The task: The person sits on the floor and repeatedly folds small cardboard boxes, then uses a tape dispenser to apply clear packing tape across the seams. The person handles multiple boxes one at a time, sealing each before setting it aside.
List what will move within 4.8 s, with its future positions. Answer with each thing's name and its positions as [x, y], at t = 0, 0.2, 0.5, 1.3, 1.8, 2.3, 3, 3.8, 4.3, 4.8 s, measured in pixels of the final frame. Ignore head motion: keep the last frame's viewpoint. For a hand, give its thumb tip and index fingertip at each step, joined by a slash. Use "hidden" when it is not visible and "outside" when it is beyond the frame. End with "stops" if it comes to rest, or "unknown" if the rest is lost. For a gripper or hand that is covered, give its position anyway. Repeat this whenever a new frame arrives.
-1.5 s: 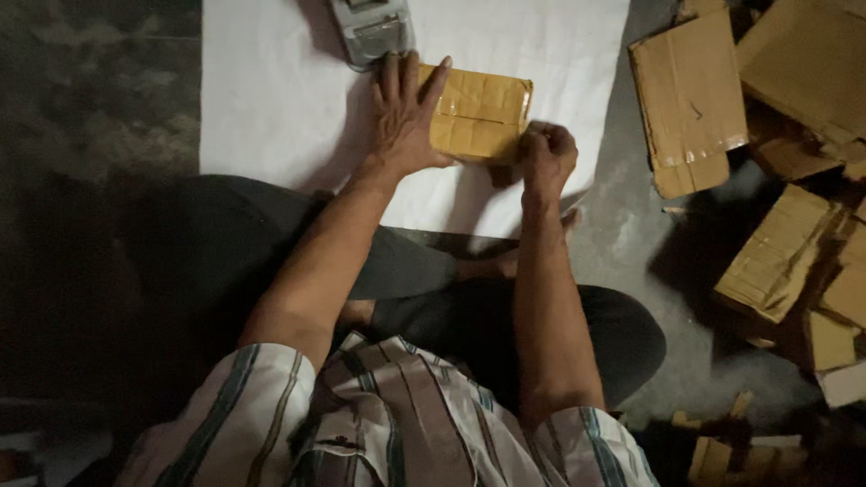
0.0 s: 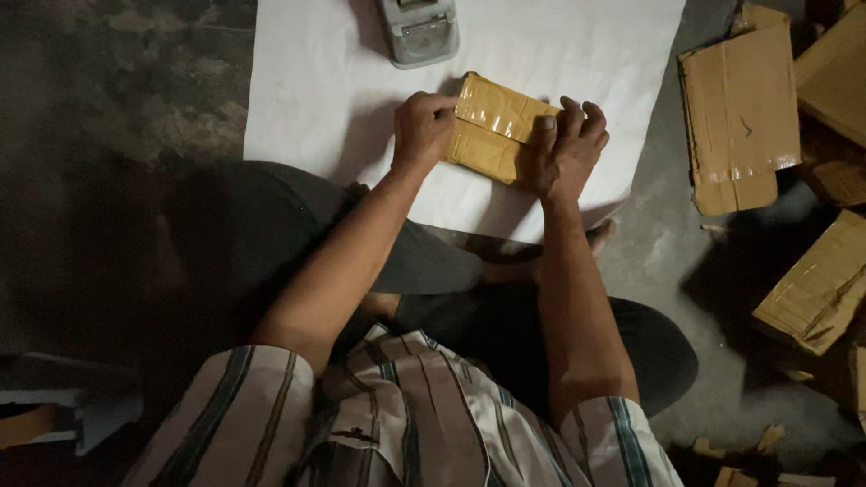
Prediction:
small yellow-brown cardboard box: [503, 133] [502, 133] [508, 135] [508, 142] [502, 141] [503, 146] [501, 152] [516, 154] [507, 149] [512, 149]
left hand: [448, 108]/[453, 99] [447, 105]/[446, 103] [458, 106]/[449, 108] [470, 117]/[456, 118] [474, 124]/[471, 109] [479, 137]/[478, 122] [478, 134]/[486, 116] [478, 142]/[487, 121] [489, 135]/[483, 115] [487, 145]/[482, 121]
right hand: [548, 121]/[566, 99] [546, 125]/[560, 102] [550, 122]/[564, 99] [551, 126]/[571, 102] [557, 124]/[565, 109] [538, 133]/[563, 109] [512, 170]/[551, 91] [561, 166]/[575, 159] [548, 163]/[554, 154] [550, 162]/[560, 155]

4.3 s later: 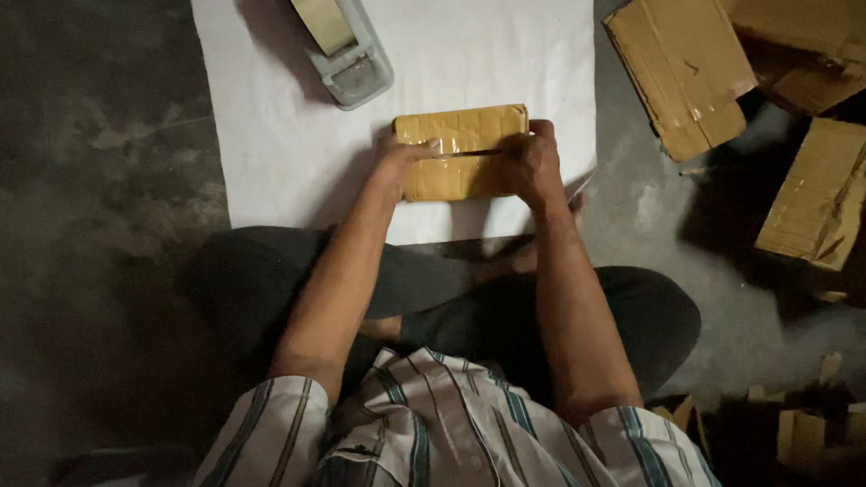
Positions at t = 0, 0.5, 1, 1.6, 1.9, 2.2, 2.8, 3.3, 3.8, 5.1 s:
small yellow-brown cardboard box: [461, 153] [465, 151] [458, 150] [456, 134] [454, 134] [452, 134] [452, 153] [461, 164] [464, 159] [461, 123]
left hand: [440, 144]/[430, 128] [440, 154]/[431, 134] [432, 156]/[421, 137] [427, 146]/[425, 132] [429, 151]/[428, 138] [431, 151]/[423, 133] [428, 165]/[423, 143] [433, 170]/[432, 144] [425, 156]/[425, 155] [425, 118]/[408, 108]
right hand: [502, 154]/[506, 144] [505, 153]/[512, 143] [497, 157]/[523, 129] [457, 197]/[524, 117] [457, 193]/[524, 114] [456, 191]/[525, 111] [456, 183]/[526, 116] [438, 220]/[431, 131] [434, 212]/[441, 124] [371, 57]/[402, 67]

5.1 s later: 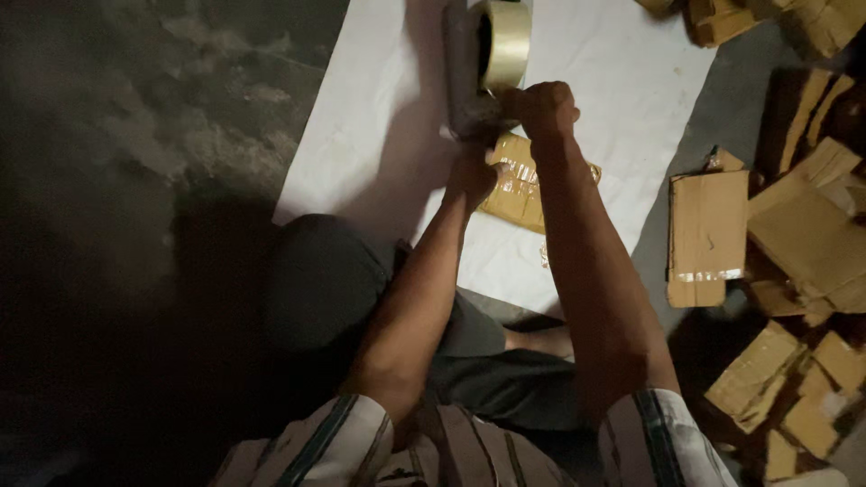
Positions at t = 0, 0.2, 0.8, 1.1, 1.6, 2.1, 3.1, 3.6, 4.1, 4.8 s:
small yellow-brown cardboard box: [533, 187] [528, 187] [531, 192] [543, 208] [547, 211] [548, 201] [547, 201] [547, 197] [555, 219] [550, 218]
strip of clear packing tape: [498, 97] [502, 86] [488, 138] [498, 145] [502, 155] [530, 197] [536, 202] [538, 201] hidden hidden
left hand: [506, 166]/[490, 149] [506, 168]/[492, 152] [496, 157]/[490, 149] [497, 172]/[504, 170] [500, 184]/[495, 183] [512, 189]/[502, 181] [514, 186]/[504, 181] [515, 193]/[513, 189] [521, 207]/[518, 203] [517, 193]/[517, 191]
right hand: [502, 97]/[519, 118] [509, 84]/[525, 100] [494, 132]/[495, 148] [494, 134]/[500, 155] [506, 145]/[513, 154] [533, 197]/[534, 208] [527, 214]/[570, 211] [517, 233]/[567, 213] [529, 218]/[552, 193] [492, 243]/[560, 192]

